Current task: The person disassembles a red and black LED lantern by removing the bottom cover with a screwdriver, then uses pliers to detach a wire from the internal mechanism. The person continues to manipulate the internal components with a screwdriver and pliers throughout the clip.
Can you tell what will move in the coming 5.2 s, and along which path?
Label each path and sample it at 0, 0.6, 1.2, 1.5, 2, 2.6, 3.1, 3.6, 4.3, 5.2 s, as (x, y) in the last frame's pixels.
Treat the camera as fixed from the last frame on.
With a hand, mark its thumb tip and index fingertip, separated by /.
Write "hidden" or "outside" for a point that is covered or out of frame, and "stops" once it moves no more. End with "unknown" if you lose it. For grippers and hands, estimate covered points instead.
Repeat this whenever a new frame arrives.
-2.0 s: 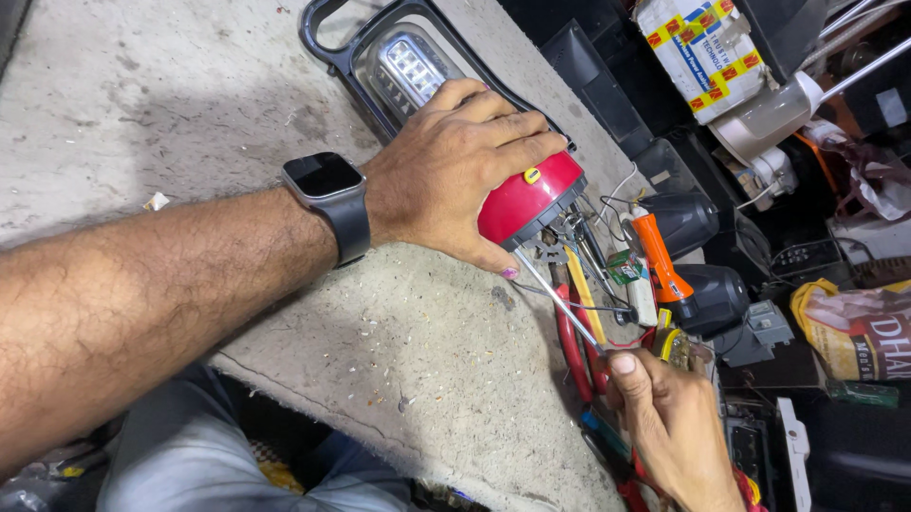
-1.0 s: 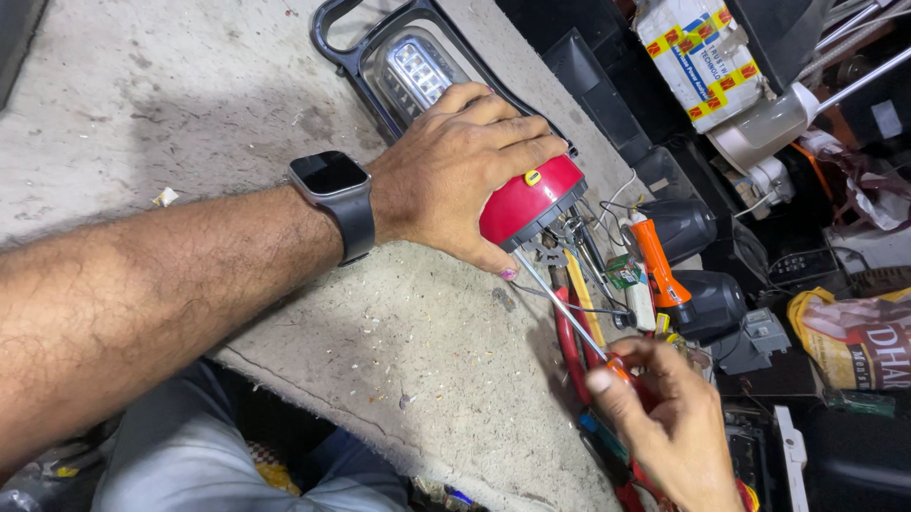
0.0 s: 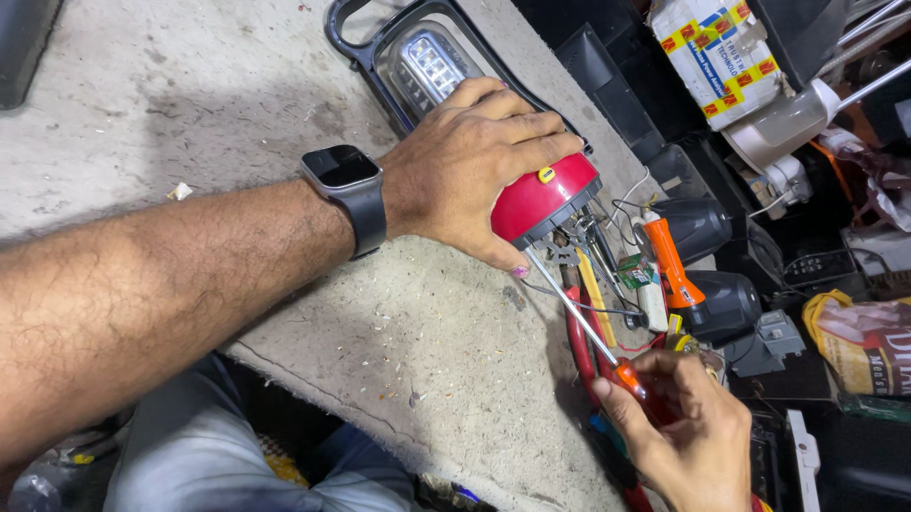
right hand: (603, 378)/(633, 365) (617, 377)/(638, 364) (620, 362)/(622, 361) (611, 380)/(631, 368) (607, 400)/(629, 357) (638, 407)/(646, 391) (611, 400)/(649, 390) (619, 390)/(644, 371) (617, 379)/(634, 363) (600, 383)/(619, 363)

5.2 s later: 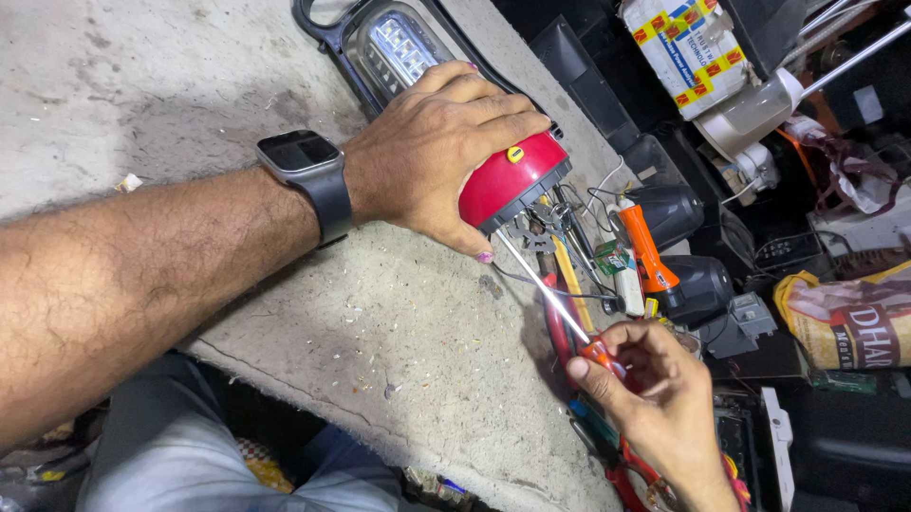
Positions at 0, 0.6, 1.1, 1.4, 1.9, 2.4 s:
red and black LED lantern: (451, 104) (451, 101) (450, 102) (435, 141) (416, 187) (429, 151)
red-handled screwdriver: (587, 340) (580, 342) (614, 401) (555, 398) (551, 406) (545, 395)
right hand: (577, 367)/(595, 346) (579, 390)/(603, 354) (622, 436)/(645, 413) (555, 435)/(587, 421) (541, 442)/(583, 432) (546, 433)/(580, 424)

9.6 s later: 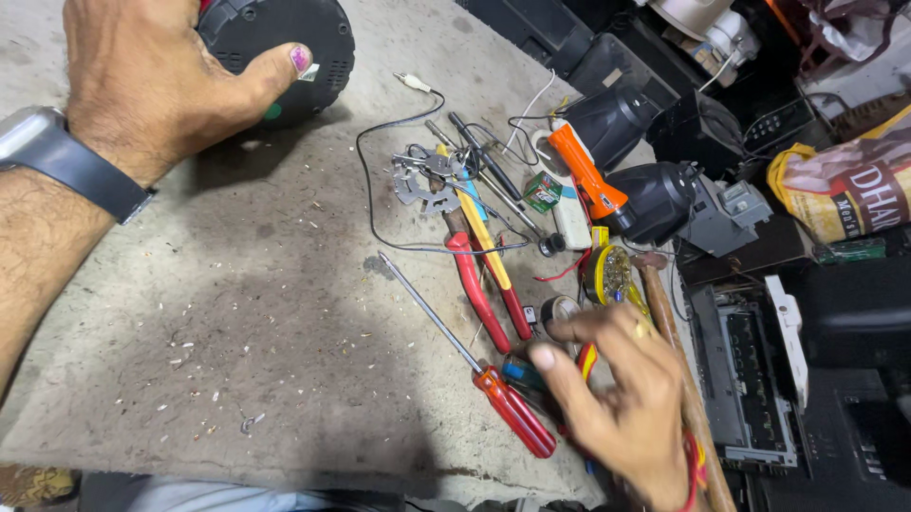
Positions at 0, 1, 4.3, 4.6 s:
red and black LED lantern: (270, 50) (286, 70) hidden (273, 42)
flat metal multi-tool keychain: (426, 181) (503, 194) (482, 188) (482, 188)
right hand: (540, 349)/(562, 329) (482, 234)/(523, 210) (590, 214)/(587, 219) (571, 250)/(577, 240)

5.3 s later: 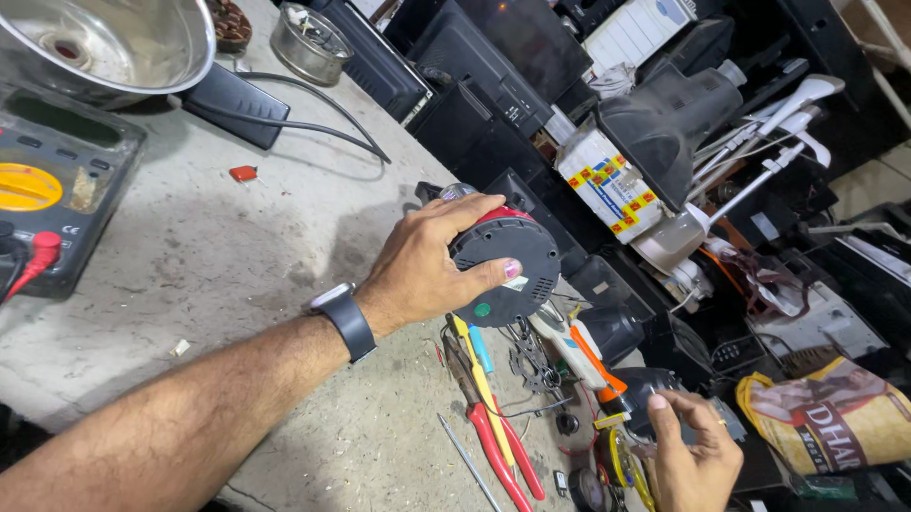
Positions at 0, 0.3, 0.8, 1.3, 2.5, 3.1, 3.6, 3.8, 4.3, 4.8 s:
red and black LED lantern: (491, 249) (485, 248) (459, 239) (441, 230) (440, 254) (414, 229) (422, 231) stops
red-handled screwdriver: (471, 466) (471, 466) (471, 466) (471, 466) outside (539, 403) (533, 381) (531, 380) (543, 376) (543, 384)
left hand: (510, 267)/(494, 198) (506, 264)/(488, 195) (495, 272)/(485, 204) (481, 274)/(485, 211) (460, 275)/(455, 224) (461, 278)/(457, 224) (473, 293)/(467, 236) (475, 296)/(468, 237) (479, 303)/(470, 244) (487, 301)/(473, 243)
right hand: (656, 403)/(659, 398) (630, 399)/(631, 395) (537, 320)/(543, 314) (492, 261)/(500, 256) outside (551, 440)/(573, 415) (548, 418)/(564, 391) (545, 410)/(564, 386) (564, 392)/(574, 386) (567, 382)/(564, 415)

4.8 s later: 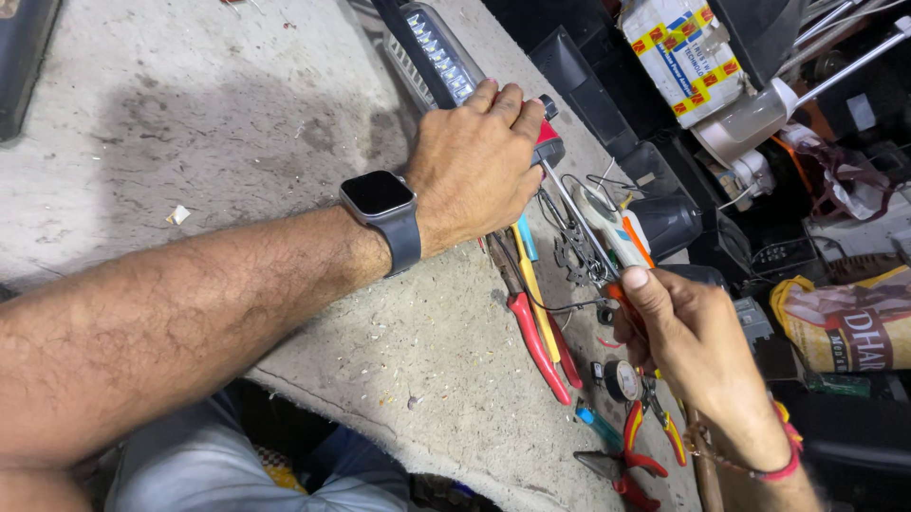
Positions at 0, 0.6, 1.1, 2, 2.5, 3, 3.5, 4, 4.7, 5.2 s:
right hand: (627, 273)/(615, 306) (648, 382)/(692, 366) (725, 361)/(662, 372) (693, 389)/(700, 366) (711, 372)/(665, 360) (712, 358)/(656, 359) (697, 363)/(667, 364) (680, 366)/(694, 363) (664, 341)/(683, 307) (692, 309)/(644, 326)

